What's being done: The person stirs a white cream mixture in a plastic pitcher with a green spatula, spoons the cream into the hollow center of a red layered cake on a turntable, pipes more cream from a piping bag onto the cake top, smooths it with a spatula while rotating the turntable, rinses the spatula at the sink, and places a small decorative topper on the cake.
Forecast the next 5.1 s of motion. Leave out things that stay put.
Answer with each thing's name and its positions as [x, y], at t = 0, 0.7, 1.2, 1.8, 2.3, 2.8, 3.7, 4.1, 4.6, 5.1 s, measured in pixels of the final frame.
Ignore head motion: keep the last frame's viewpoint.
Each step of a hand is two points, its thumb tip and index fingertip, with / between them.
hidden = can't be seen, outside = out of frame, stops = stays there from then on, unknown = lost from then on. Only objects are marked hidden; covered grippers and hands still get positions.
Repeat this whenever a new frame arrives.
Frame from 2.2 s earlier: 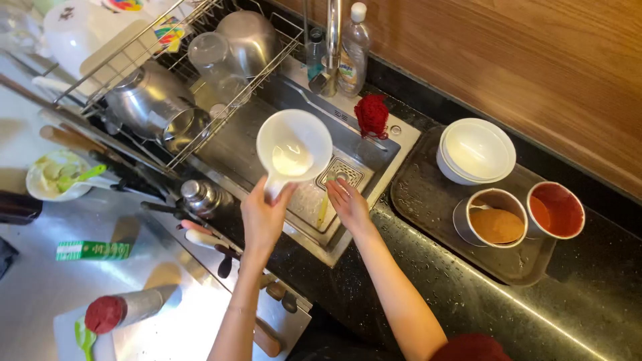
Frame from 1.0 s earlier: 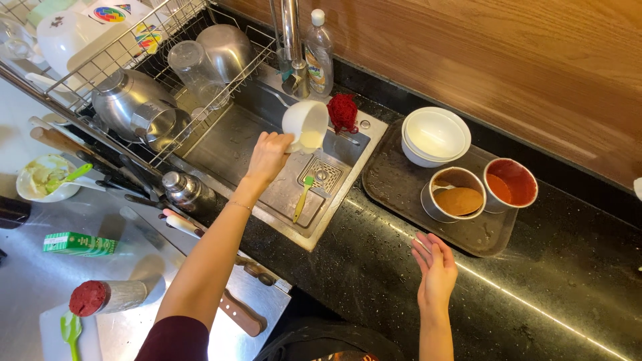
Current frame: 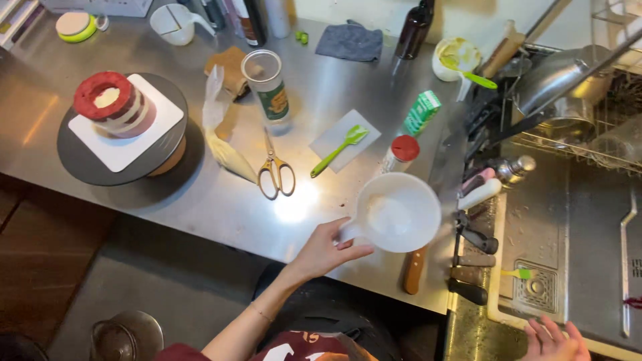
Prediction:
white plastic pitcher: [395, 213] [205, 134] [205, 134] [205, 134] [205, 134] [205, 134] [205, 134] [200, 139] [27, 130] outside
piping bag of cream: [223, 143] [226, 129] [251, 136] [324, 143] [334, 177] [325, 173] [223, 151] [197, 155] stops
green spatula: [339, 150] [339, 150] [339, 150] [339, 150] [339, 150] [339, 150] [361, 144] [338, 113] [238, 186] [223, 169]
left hand: [371, 249]/[370, 227] [248, 227]/[246, 206] [296, 81]/[323, 115] [333, 142]/[334, 139] [229, 174]/[236, 173] [236, 181]/[242, 177] [250, 154]/[240, 139] [278, 219]/[278, 208] [250, 216]/[240, 205] [236, 218]/[217, 213]

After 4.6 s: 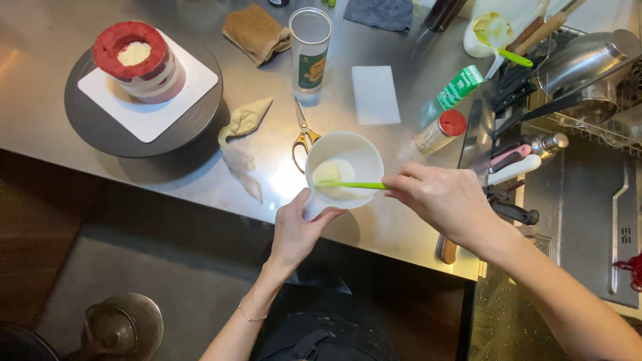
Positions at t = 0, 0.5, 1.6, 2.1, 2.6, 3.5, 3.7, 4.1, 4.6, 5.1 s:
white plastic pitcher: [343, 171] [309, 201] outside outside outside [173, 85] [102, 65] [91, 35] [105, 37] [97, 24]
green spatula: [353, 185] [351, 171] outside outside outside [320, 110] [304, 118] [291, 119] [301, 97] [320, 140]
left hand: [341, 209]/[323, 197] [340, 214]/[315, 209] outside outside [594, 225]/[573, 201] [289, 166]/[268, 151] [275, 161]/[254, 152] [282, 161]/[258, 166] [288, 168]/[267, 166] [289, 168]/[264, 167]
right hand: [393, 195]/[392, 182] [393, 183]/[392, 168] outside outside outside [354, 125]/[336, 107] [338, 124]/[320, 109] [337, 117]/[316, 98] [343, 111]/[321, 97] [356, 133]/[365, 137]

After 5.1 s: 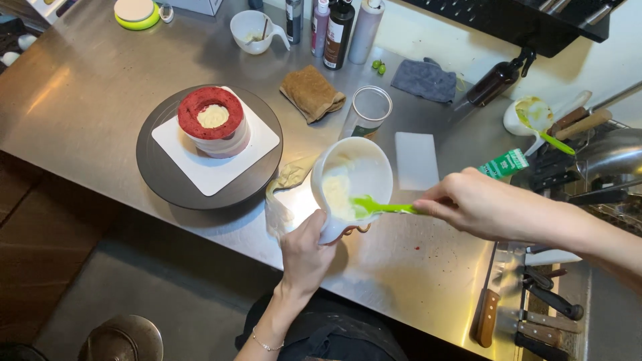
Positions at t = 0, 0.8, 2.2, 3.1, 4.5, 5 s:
white plastic pitcher: [351, 183] [350, 183] [348, 188] [354, 188] [358, 206] [340, 185]
green spatula: [384, 208] [379, 195] [382, 215] [366, 188] [370, 170] [365, 202]
left hand: [348, 227]/[326, 224] [351, 225]/[333, 221] [348, 232]/[326, 227] [353, 233]/[333, 227] [348, 246]/[331, 232] [341, 228]/[321, 226]
right hand: [415, 205]/[420, 207] [419, 199]/[390, 185] [422, 213]/[415, 214] [421, 190]/[395, 174] [424, 171]/[391, 163] [411, 199]/[387, 186]

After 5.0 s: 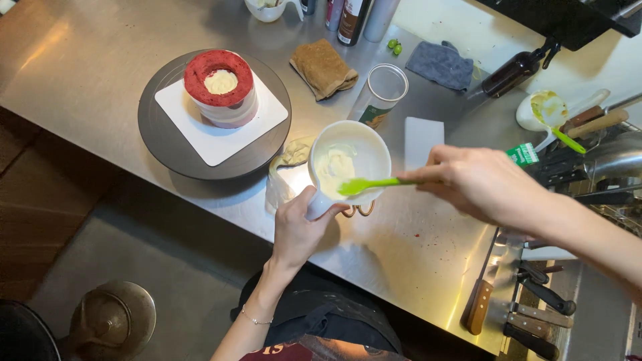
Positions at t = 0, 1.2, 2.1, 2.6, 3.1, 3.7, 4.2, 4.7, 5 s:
white plastic pitcher: [348, 164] [348, 168] [335, 170] [333, 168] [329, 170] [324, 170] [216, 102] [128, 42] [123, 32]
green spatula: [373, 183] [361, 160] [367, 196] [354, 187] [353, 152] [351, 149] [277, 77] [120, 14] [101, 9]
left hand: [345, 209]/[324, 205] [340, 213]/[317, 206] [324, 215]/[307, 211] [332, 214]/[308, 209] [329, 214]/[302, 211] [322, 217]/[294, 211] [215, 163]/[187, 139] [116, 92]/[88, 86] [108, 88]/[76, 81]
right hand: [422, 185]/[398, 169] [418, 166]/[387, 150] [407, 192]/[397, 189] [409, 178]/[380, 167] [411, 162]/[376, 153] [399, 148]/[373, 140] [336, 79]/[306, 67] [162, 30]/[138, 16] [150, 21]/[128, 4]

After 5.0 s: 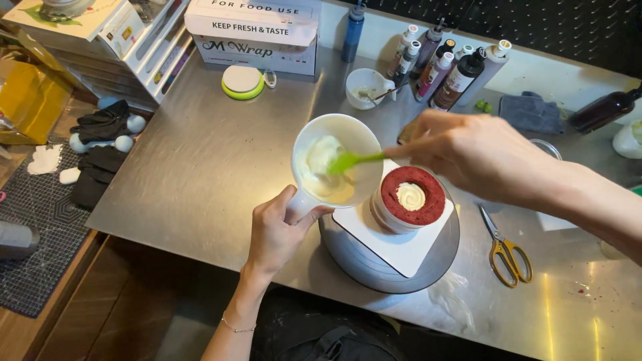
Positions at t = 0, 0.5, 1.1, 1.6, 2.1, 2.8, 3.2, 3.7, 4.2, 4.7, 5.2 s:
white plastic pitcher: [336, 161] [308, 161] [273, 193] [265, 210] [193, 183] [253, 167] [374, 160] [425, 169] [399, 157] [425, 158] [442, 163]
green spatula: [359, 158] [337, 167] [279, 189] [254, 247] [208, 160] [288, 166] [404, 177] [435, 153] [430, 189] [458, 163] [475, 115]
left hand: [329, 212]/[299, 210] [307, 210]/[283, 206] [290, 238]/[263, 245] [275, 256]/[251, 248] [212, 232]/[181, 243] [256, 214]/[233, 215] [363, 204]/[341, 197] [408, 211]/[393, 191] [392, 197]/[379, 173] [414, 201]/[402, 172] [415, 199]/[408, 173]
right hand: [417, 164]/[387, 151] [388, 164]/[351, 151] [334, 164]/[303, 160] [294, 207]/[259, 217] [239, 152]/[234, 147] [331, 161]/[302, 152] [448, 176]/[423, 159] [493, 153]/[463, 143] [480, 182]/[466, 182] [529, 159]/[491, 145] [516, 141]/[481, 125]

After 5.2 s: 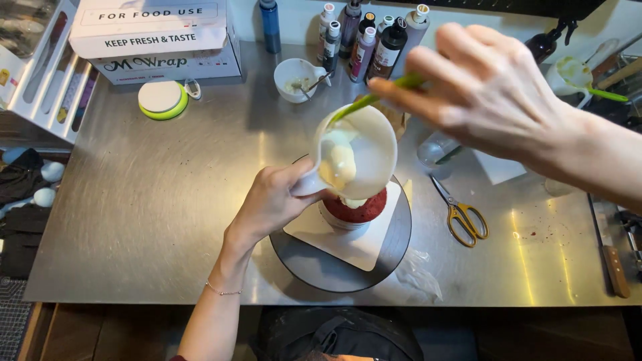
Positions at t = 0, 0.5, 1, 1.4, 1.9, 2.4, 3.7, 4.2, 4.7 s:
white plastic pitcher: [354, 152] [352, 147] [348, 143] [336, 145] [342, 156] [339, 164] [299, 135] [317, 150] [320, 146]
green spatula: [363, 102] [363, 124] [379, 99] [375, 141] [384, 157] [397, 170] [380, 193] [364, 165] [357, 175]
left hand: [333, 194]/[321, 168] [332, 192]/[317, 168] [320, 182]/[304, 175] [308, 178]/[300, 172] [301, 187]/[297, 185] [301, 193]/[296, 195] [294, 181]/[273, 167] [291, 190]/[284, 199] [299, 193]/[284, 201]
right hand: [409, 125]/[370, 113] [431, 103]/[390, 87] [438, 99]/[401, 88] [447, 133]/[419, 117] [423, 179]/[410, 158] [414, 179]/[382, 158] [423, 212]/[412, 191] [409, 188]/[398, 163] [391, 217]/[377, 206]

